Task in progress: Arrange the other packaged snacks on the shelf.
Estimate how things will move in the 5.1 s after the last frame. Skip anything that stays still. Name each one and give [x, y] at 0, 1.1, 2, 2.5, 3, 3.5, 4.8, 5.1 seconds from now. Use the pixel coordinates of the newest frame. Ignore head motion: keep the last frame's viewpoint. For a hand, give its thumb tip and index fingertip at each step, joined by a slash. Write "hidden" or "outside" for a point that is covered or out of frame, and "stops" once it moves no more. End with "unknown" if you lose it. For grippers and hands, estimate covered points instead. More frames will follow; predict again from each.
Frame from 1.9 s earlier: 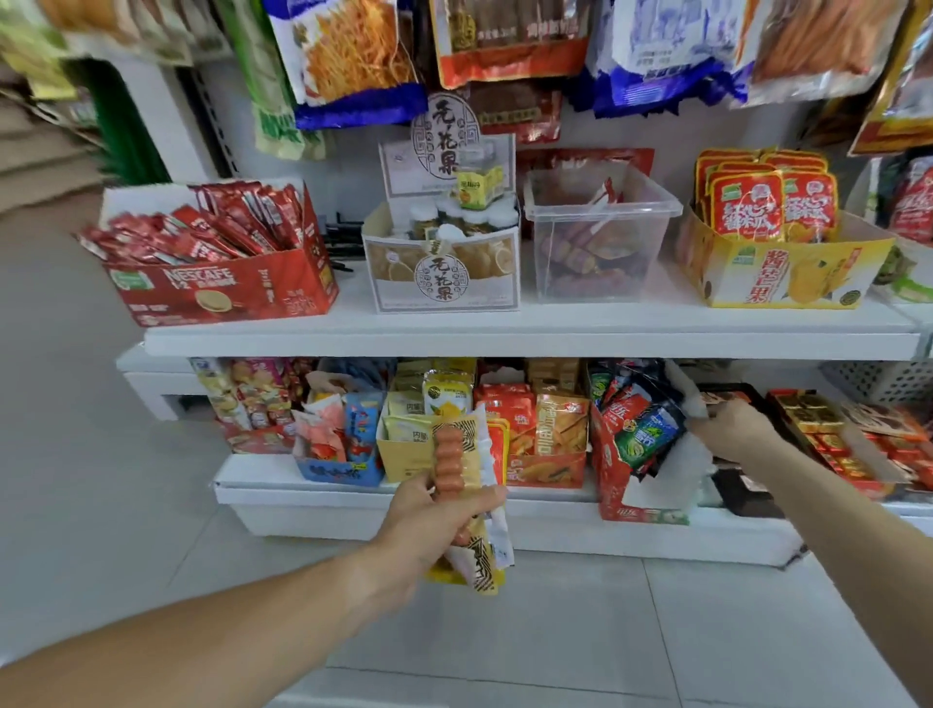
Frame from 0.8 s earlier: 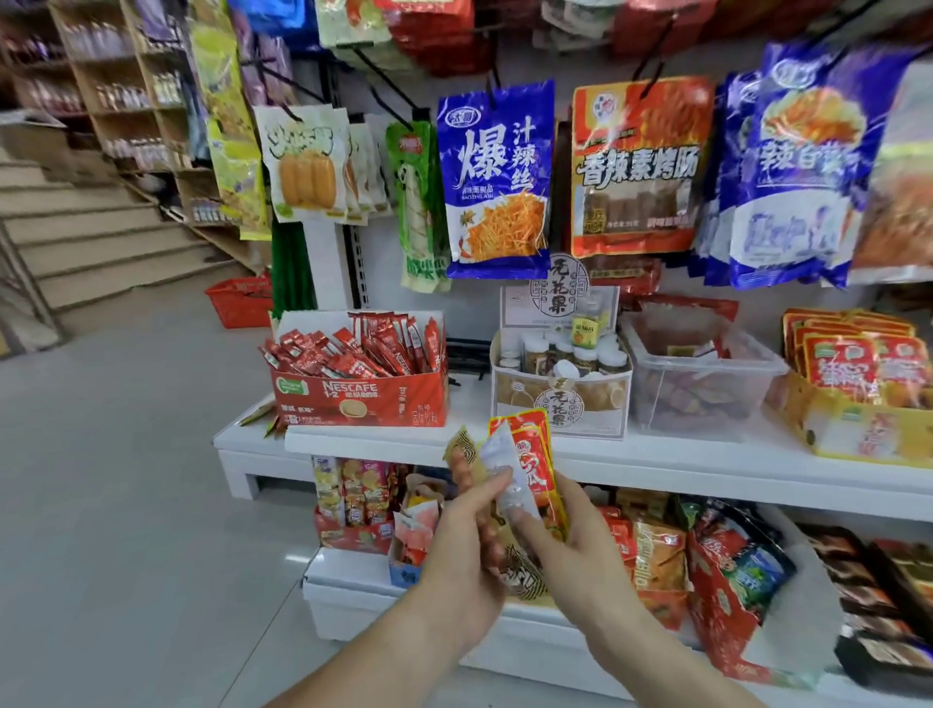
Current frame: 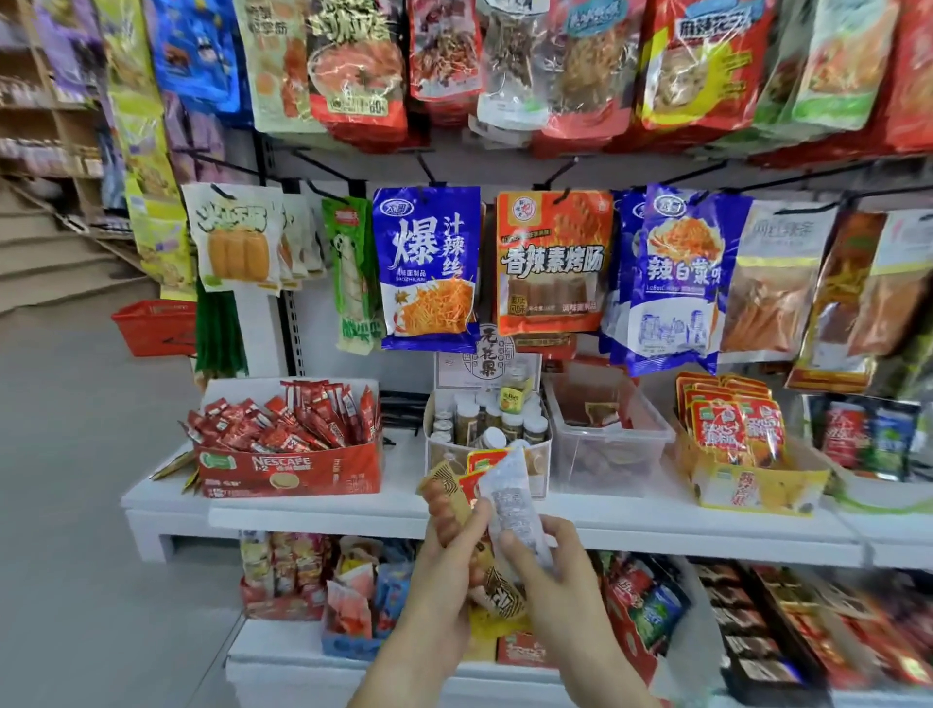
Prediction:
sausage snack packet with striped edges: [466, 540] [570, 541] [536, 465] [556, 440] [559, 436] [570, 386] [594, 410] [594, 410]
white-backed clear snack packet: [515, 511] [668, 481] [592, 388] [592, 388] [592, 388] hidden hidden hidden
red and yellow papaya snack packets: [483, 474] [599, 516] [561, 433] [596, 391] [646, 425] [753, 454] [587, 459] [565, 475]
left hand: [490, 504]/[492, 506] [608, 515]/[595, 509] [567, 436]/[557, 444] [583, 414]/[580, 422] [565, 426]/[566, 425] [583, 376]/[559, 369] [611, 454]/[602, 456] [590, 471]/[581, 470]
right hand: [500, 533]/[517, 525] [665, 502]/[669, 488] [596, 432]/[591, 436] [610, 402]/[615, 406] [668, 433]/[670, 439] [776, 466]/[778, 471] [652, 426]/[656, 413] [610, 446]/[619, 417]

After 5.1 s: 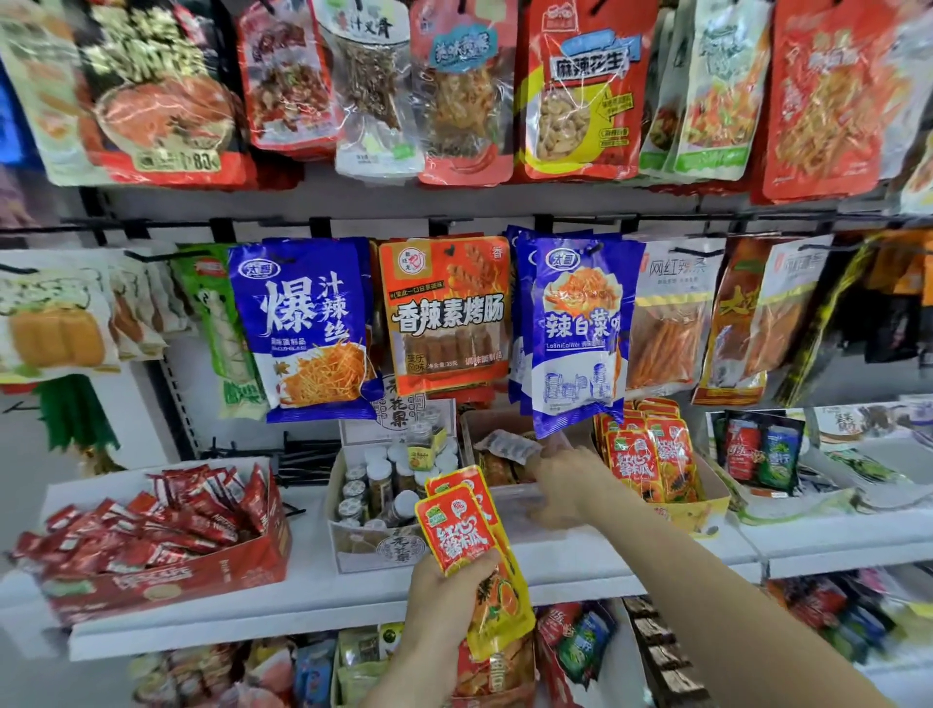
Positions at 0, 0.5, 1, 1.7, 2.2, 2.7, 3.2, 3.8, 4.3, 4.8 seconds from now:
red and yellow papaya snack packets: [475, 559] [480, 560] [491, 531] [221, 611] [91, 610] [113, 592] [136, 591] [96, 595] [366, 563] [699, 468]
red Nescafe coffee stick: hidden hidden [553, 470] [305, 520] [186, 476] [186, 489] [182, 505] hidden hidden hidden
left hand: [500, 553]/[492, 549] [504, 554]/[497, 549] [518, 526]/[503, 522] [244, 585]/[267, 568] [123, 594]/[110, 585] [141, 579]/[134, 568] [156, 568]/[151, 569] [106, 565]/[108, 566] [374, 567]/[396, 559] [680, 518]/[668, 500]
right hand: [525, 505]/[534, 466] [522, 508]/[535, 486] [565, 473]/[550, 470] [347, 507]/[342, 502] [206, 442]/[227, 440] [209, 471]/[203, 462] [208, 495]/[193, 481] [181, 500]/[186, 466] [380, 605]/[387, 586] [702, 493]/[706, 497]

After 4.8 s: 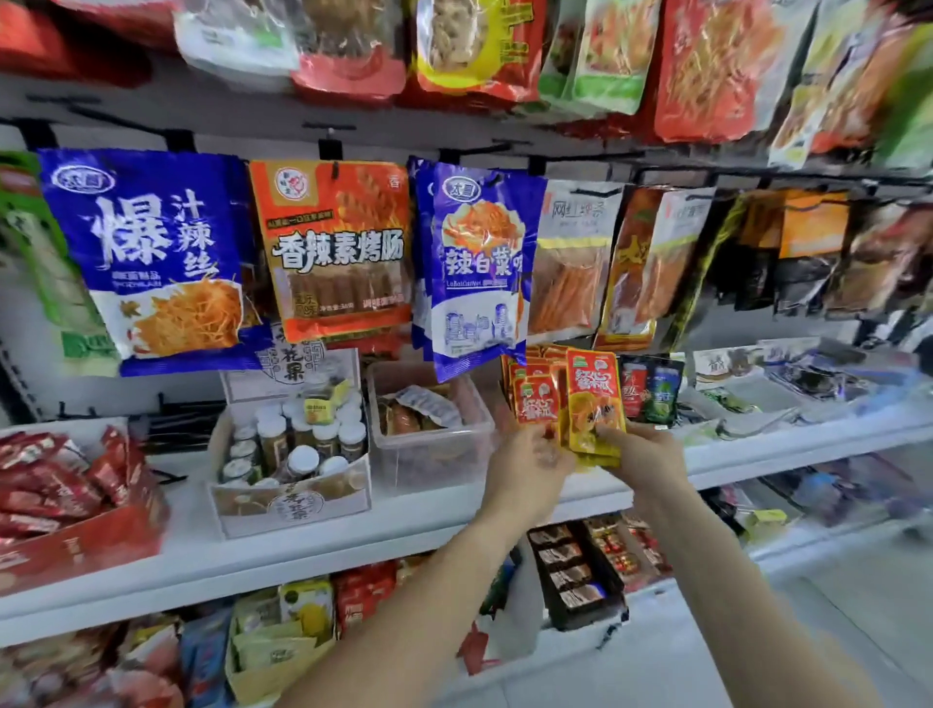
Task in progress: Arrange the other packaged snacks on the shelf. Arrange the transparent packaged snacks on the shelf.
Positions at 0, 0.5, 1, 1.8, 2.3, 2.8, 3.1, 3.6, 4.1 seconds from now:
red and yellow papaya snack packets: [593, 404] [576, 390] [569, 384] hidden hidden hidden hidden hidden hidden
left hand: [574, 450]/[565, 434] [536, 481]/[563, 439] [532, 484]/[558, 435] unknown
right hand: [596, 426]/[599, 431] [594, 412]/[596, 415] [590, 407]/[591, 416] unknown

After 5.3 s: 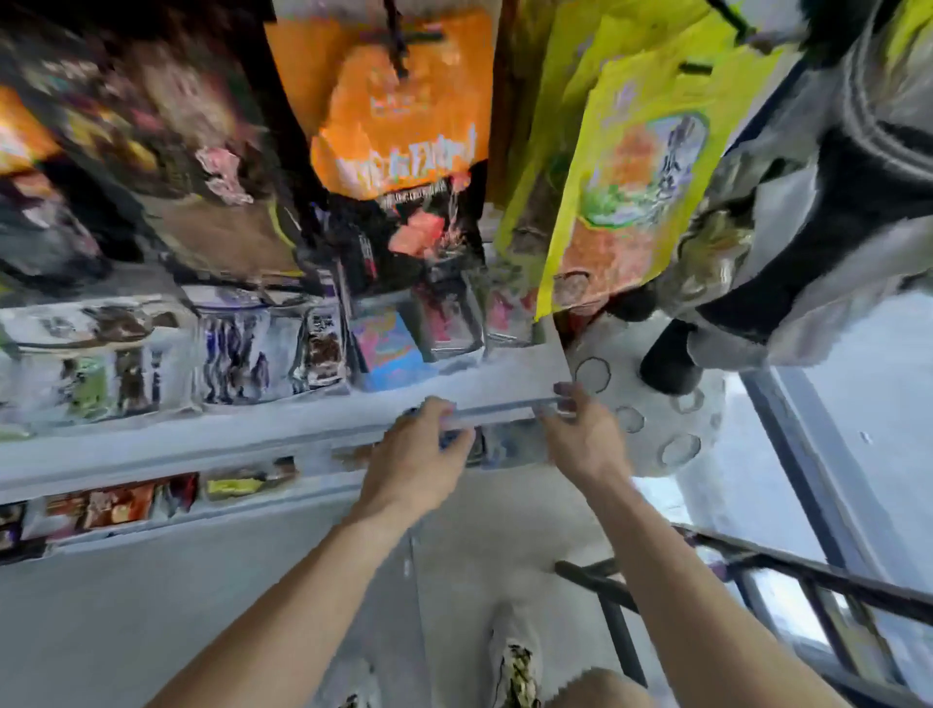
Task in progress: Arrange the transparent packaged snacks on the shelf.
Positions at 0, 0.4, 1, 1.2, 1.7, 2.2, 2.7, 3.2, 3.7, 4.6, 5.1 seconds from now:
clear case with pink peach label: [509, 311] [509, 311] [504, 312] [501, 312] [502, 321] [497, 413] [470, 433] [386, 436] [410, 457] [483, 507] [487, 515]
blue rainbow candy box: [386, 345] [386, 345] [386, 345] [386, 345] [386, 345] [386, 345] [386, 345] [383, 352] [458, 364] [533, 419] [523, 433]
left hand: [474, 428]/[462, 412] [510, 372]/[514, 364] [491, 393]/[498, 379] [474, 391]/[481, 377] [456, 392]/[459, 377] [499, 394]/[515, 384] [473, 431]/[480, 423] [378, 437]/[388, 424] [404, 458]/[406, 445] [479, 509]/[481, 497] [487, 516]/[483, 497]
right hand: [540, 401]/[553, 391] [516, 304]/[546, 286] [494, 335]/[495, 283] [507, 344]/[496, 292] [524, 324]/[515, 298] [492, 445]/[483, 401] [460, 475]/[466, 423] [368, 347]/[418, 336] [472, 394]/[497, 367] [542, 421]/[530, 399] [532, 430]/[516, 405]

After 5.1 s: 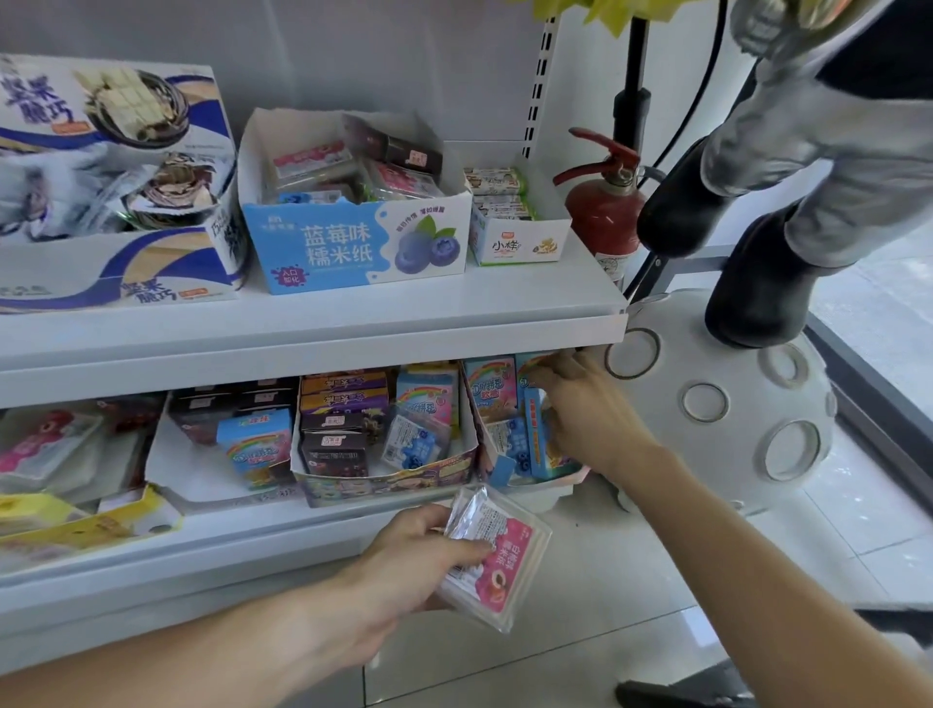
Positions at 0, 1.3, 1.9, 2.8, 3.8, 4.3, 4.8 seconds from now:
clear case with pink peach label: [493, 558] [457, 524] [445, 574] [376, 550] hidden hidden hidden
blue rainbow candy box: [542, 431] [563, 436] [549, 437] [549, 411] stops
clear case with blueberry label: [507, 445] [518, 528] [473, 551] [400, 554] [343, 355] [232, 299] [234, 304]
clear case with blueberry label: [413, 441] [413, 441] [413, 441] [406, 440] [389, 312] [288, 272] [278, 279]
clear case with pink label: [399, 181] [399, 181] [399, 181] [399, 181] [399, 181] [374, 153] [301, 203]
left hand: [492, 555]/[484, 524] [468, 509]/[493, 512] [469, 559]/[475, 533] [394, 557]/[402, 534] [417, 285]/[421, 293] [311, 225]/[326, 266] [279, 207]/[280, 256]
right hand: [557, 418]/[528, 380] [526, 497]/[520, 468] [573, 424]/[548, 394] [429, 422]/[419, 407] [431, 212]/[426, 199] [340, 153]/[413, 152] [272, 220]/[270, 134]

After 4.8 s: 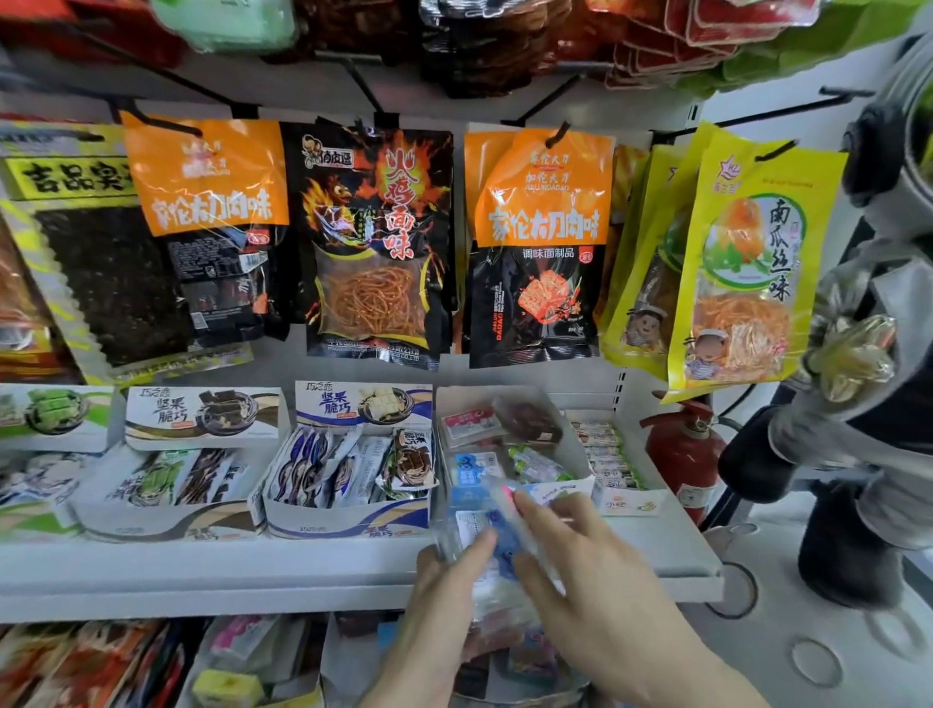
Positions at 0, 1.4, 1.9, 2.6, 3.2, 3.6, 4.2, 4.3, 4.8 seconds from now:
clear case with blueberry label: [488, 599] [494, 615] [488, 618] [500, 622] [517, 628] [529, 630] [559, 642] [561, 641] [566, 636]
clear case with blueberry label: [481, 552] [490, 600] [484, 603] [497, 608] [513, 614] [527, 616] [559, 627] [562, 626] [568, 622]
clear case with pink label: [518, 526] [482, 557] [476, 561] [486, 567] [502, 570] [516, 572] [540, 583] [543, 582] [547, 580]
dark brown candy box: [528, 420] [513, 418] [489, 451] stops
small green and white candy pack: [536, 466] [536, 466] [532, 464] [528, 461] [536, 422] [614, 428] [621, 441] [630, 453] [618, 456]
left hand: [501, 522]/[480, 533] [494, 544]/[494, 549] [490, 553]/[486, 557] [499, 556]/[497, 559] [518, 560]/[513, 559] [532, 563]/[528, 562] [559, 573]/[554, 574] [564, 577]/[559, 577] [567, 590]/[562, 591]
right hand: [512, 548]/[503, 484] [506, 430]/[524, 430] [486, 465]/[501, 466] [540, 469]/[542, 455] [534, 433]/[550, 434] [602, 414]/[616, 419] [608, 452]/[619, 434] [616, 454]/[624, 439] [616, 457]/[623, 444]

